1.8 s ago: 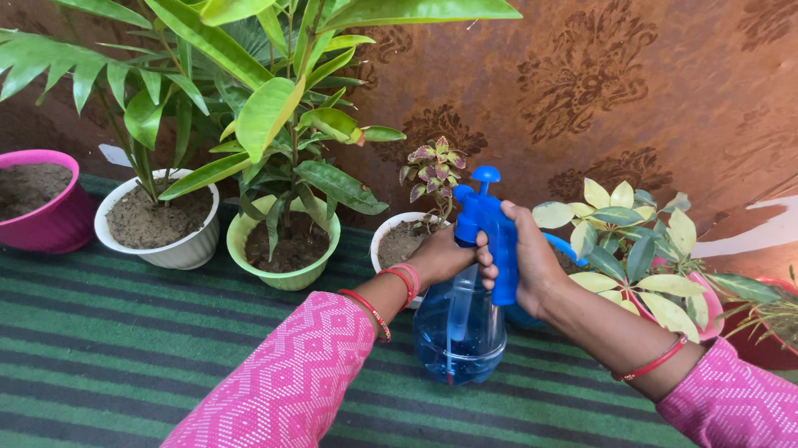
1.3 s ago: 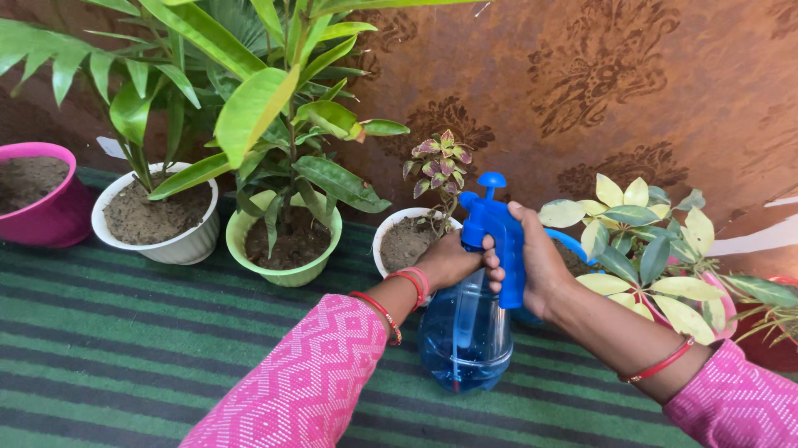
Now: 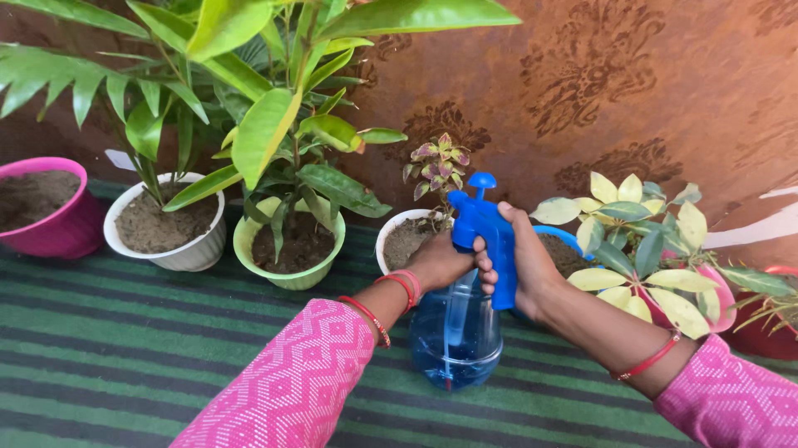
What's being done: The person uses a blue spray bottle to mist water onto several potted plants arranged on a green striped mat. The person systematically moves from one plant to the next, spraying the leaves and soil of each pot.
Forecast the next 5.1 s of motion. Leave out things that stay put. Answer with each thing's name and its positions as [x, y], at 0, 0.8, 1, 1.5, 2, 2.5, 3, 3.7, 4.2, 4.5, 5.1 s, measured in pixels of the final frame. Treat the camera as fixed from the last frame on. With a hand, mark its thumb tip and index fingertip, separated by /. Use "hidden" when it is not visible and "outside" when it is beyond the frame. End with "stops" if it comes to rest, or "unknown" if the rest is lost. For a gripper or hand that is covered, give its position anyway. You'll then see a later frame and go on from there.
blue spray bottle: [464, 289] [457, 285] [466, 283] [470, 274] [465, 266] stops
left hand: [481, 253]/[479, 255] [474, 252]/[470, 252] [478, 251]/[477, 253] [489, 243]/[486, 242] [484, 236]/[481, 236] stops
right hand: [503, 205]/[481, 247] [495, 202]/[473, 245] [499, 208]/[479, 243] [517, 192]/[491, 237] [508, 192]/[485, 228] stops

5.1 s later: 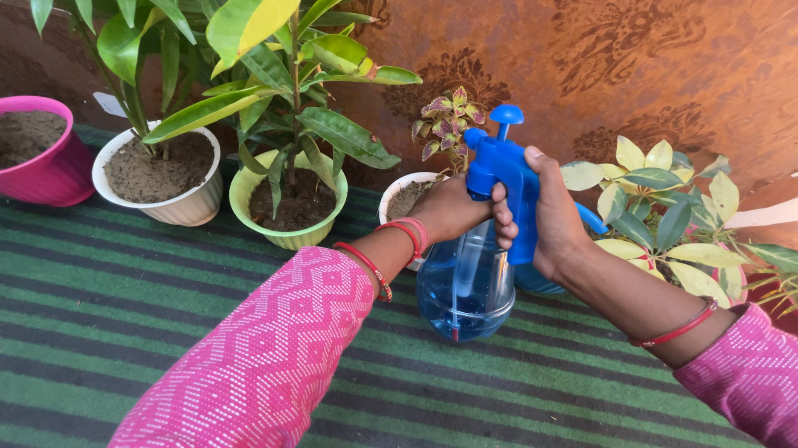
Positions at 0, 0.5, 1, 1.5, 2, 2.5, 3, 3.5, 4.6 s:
blue spray bottle: [476, 235] [477, 238] [472, 228] [461, 232] [456, 252] [455, 283] [447, 287] [455, 296] [472, 296]
left hand: [500, 201]/[498, 206] [503, 207]/[500, 211] [497, 198]/[496, 200] [499, 200]/[495, 202] [488, 216]/[487, 213] [487, 237]/[485, 237] [471, 244]/[468, 246] [479, 251]/[471, 249] [487, 252]/[482, 251]
right hand: [534, 148]/[500, 196] [531, 158]/[502, 203] [533, 147]/[500, 191] [540, 137]/[498, 192] [516, 164]/[488, 206] [504, 180]/[480, 226] [495, 186]/[467, 235] [497, 196]/[470, 242] [503, 208]/[480, 243]

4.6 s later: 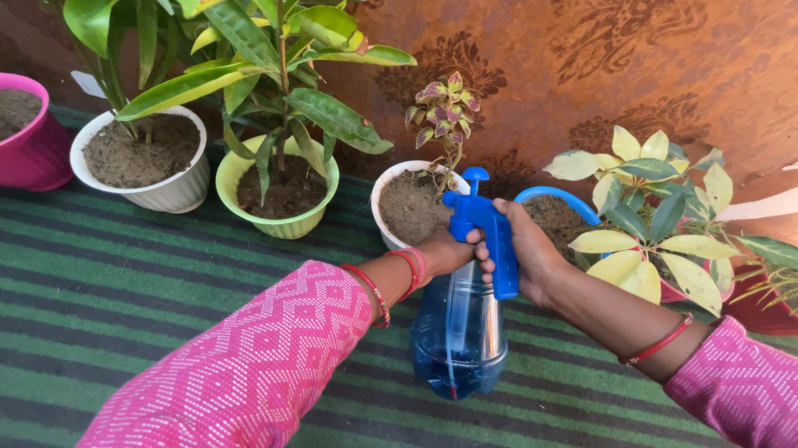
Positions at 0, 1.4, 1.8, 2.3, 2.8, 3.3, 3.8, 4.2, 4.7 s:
blue spray bottle: [465, 292] [462, 285] [463, 286] [465, 285] [464, 285] [468, 283] [468, 281] [473, 273] [475, 280]
right hand: [498, 202]/[474, 239] [502, 203]/[477, 238] [509, 197]/[479, 240] [505, 205]/[480, 238] [507, 204]/[481, 239] [514, 197]/[484, 239] [509, 204]/[481, 237] [516, 198]/[487, 233] [518, 198]/[489, 237]

